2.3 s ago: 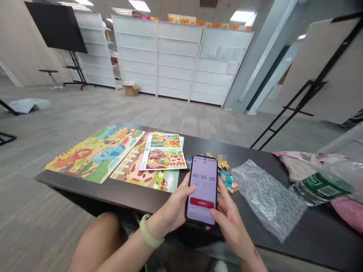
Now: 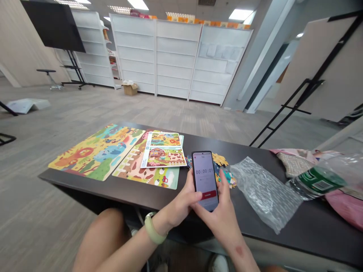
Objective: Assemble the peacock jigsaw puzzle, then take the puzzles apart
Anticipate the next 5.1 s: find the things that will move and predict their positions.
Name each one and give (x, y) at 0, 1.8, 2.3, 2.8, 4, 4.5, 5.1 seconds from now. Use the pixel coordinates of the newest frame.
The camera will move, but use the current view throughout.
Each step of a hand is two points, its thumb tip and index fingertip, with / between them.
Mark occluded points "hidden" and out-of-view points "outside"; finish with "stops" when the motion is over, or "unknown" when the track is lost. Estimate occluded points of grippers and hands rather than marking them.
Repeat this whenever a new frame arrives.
clear plastic bag: (265, 191) (265, 191) (265, 191) (265, 191) outside outside outside

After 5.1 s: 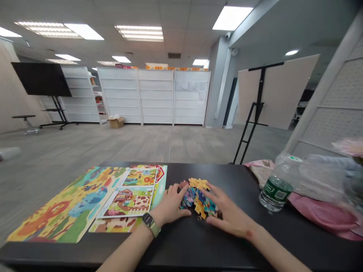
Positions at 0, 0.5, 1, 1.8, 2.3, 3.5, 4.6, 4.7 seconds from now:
pile of peacock puzzle pieces: (197, 198) (190, 199) (196, 197) (204, 201) stops
small stack of yellow-backed puzzle pieces: hidden hidden (199, 173) (210, 176) (210, 177) (207, 177) (210, 180) (210, 180)
left hand: (191, 215)/(190, 187) (183, 223)/(188, 198) (181, 216)/(187, 191) (169, 199)/(169, 185) (166, 201)/(167, 189) (116, 184)/(114, 180) (182, 208)/(186, 195) (180, 211)/(185, 196)
right hand: (213, 216)/(205, 191) (208, 195)/(199, 192) (199, 182)/(197, 171) (210, 177)/(210, 172) (209, 176)/(211, 172) (207, 177)/(207, 172) (210, 192)/(205, 191) (208, 186)/(203, 183)

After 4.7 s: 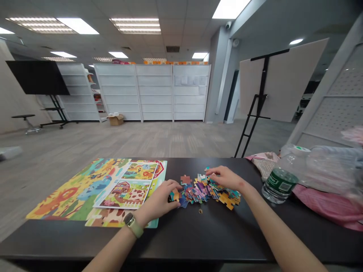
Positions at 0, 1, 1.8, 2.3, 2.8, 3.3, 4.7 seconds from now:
pile of peacock puzzle pieces: (202, 192) (197, 193) (207, 188) (217, 183) (205, 186) (210, 188) (211, 197)
reddish-brown puzzle piece: hidden hidden (191, 192) (199, 183) (203, 185) stops
left hand: (180, 204)/(184, 189) (171, 192)/(176, 180) (165, 201)/(176, 192) (169, 192)/(173, 194) (162, 191)/(169, 183) (191, 205)/(192, 195) (220, 244)/(220, 214)
right hand: (208, 178)/(204, 176) (198, 201)/(191, 185) (195, 182)/(193, 176) (194, 187)/(193, 181) (200, 170)/(200, 177) (237, 213)/(234, 198) (231, 219)/(222, 209)

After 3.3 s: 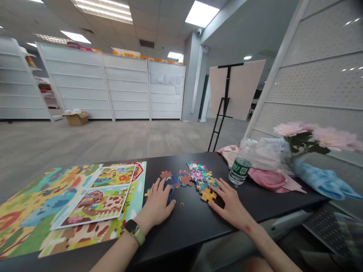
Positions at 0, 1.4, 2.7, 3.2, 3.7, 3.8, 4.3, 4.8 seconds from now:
pile of peacock puzzle pieces: (190, 181) (191, 189) (189, 187) (185, 185) stops
teal and pink puzzle piece: hidden hidden (200, 190) (200, 190) (193, 205) (191, 215) (197, 214) (195, 211)
blue puzzle piece with yellow back: hidden hidden (214, 195) (213, 204) (216, 192) stops
left hand: (174, 201)/(173, 191) (200, 228)/(199, 203) (184, 210)/(183, 199) (183, 209)/(183, 197) (183, 215)/(187, 203) (187, 223)/(193, 211) (187, 227)/(195, 211) (182, 222)/(192, 212)
right hand: (212, 199)/(209, 186) (208, 205)/(200, 198) (213, 199)/(212, 196) (215, 202)/(216, 207) (198, 216)/(195, 210) (197, 233)/(194, 222) (204, 206)/(202, 208) (200, 195)/(195, 190)

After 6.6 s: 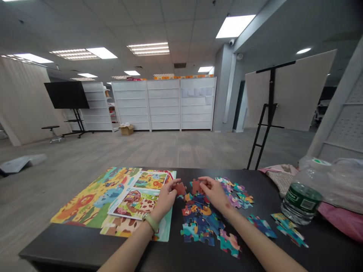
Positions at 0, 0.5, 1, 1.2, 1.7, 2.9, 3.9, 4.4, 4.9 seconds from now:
reddish-brown puzzle piece: (180, 189) (187, 199) (188, 199) (188, 199) (187, 196) (187, 199) (183, 192) stops
reddish-brown puzzle piece: (197, 187) (198, 187) (195, 190) (194, 190) (196, 188) (198, 191) (196, 191) (196, 192) (193, 193)
left hand: (176, 193)/(181, 180) (188, 198)/(188, 185) (190, 198)/(191, 187) (190, 198)/(190, 186) (188, 196)/(187, 186) (187, 198)/(187, 185) (186, 195)/(184, 185) (184, 190)/(181, 185) (182, 188)/(177, 190)
right hand: (199, 184)/(197, 181) (200, 183)/(196, 179) (198, 186)/(194, 182) (198, 186)/(194, 182) (198, 185)/(194, 180) (199, 188)/(193, 186) (196, 189)/(198, 185) (196, 190)/(199, 187) (193, 192)/(198, 190)

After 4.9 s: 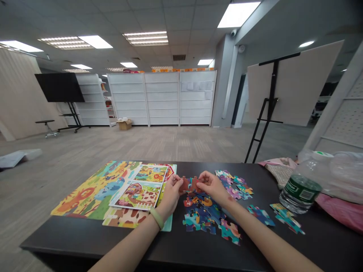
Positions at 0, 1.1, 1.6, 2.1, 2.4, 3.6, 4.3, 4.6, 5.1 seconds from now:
reddish-brown puzzle piece: (196, 184) (198, 186) (190, 196) (190, 195) (191, 194) (190, 190) (194, 187) (195, 187) (196, 184)
left hand: (185, 180)/(179, 181) (188, 183)/(182, 178) (187, 182)/(182, 178) (187, 181)/(182, 176) (188, 184)/(185, 174) (183, 178)/(176, 173) (187, 182)/(176, 181) (188, 182)/(180, 175) (178, 185)/(177, 175)
right hand: (195, 184)/(200, 182) (197, 184)/(197, 179) (189, 195)/(196, 186) (189, 195)/(196, 187) (190, 191)/(197, 184) (192, 190)/(190, 185) (195, 183)/(195, 181) (197, 179)/(195, 177) (198, 180)/(198, 177)

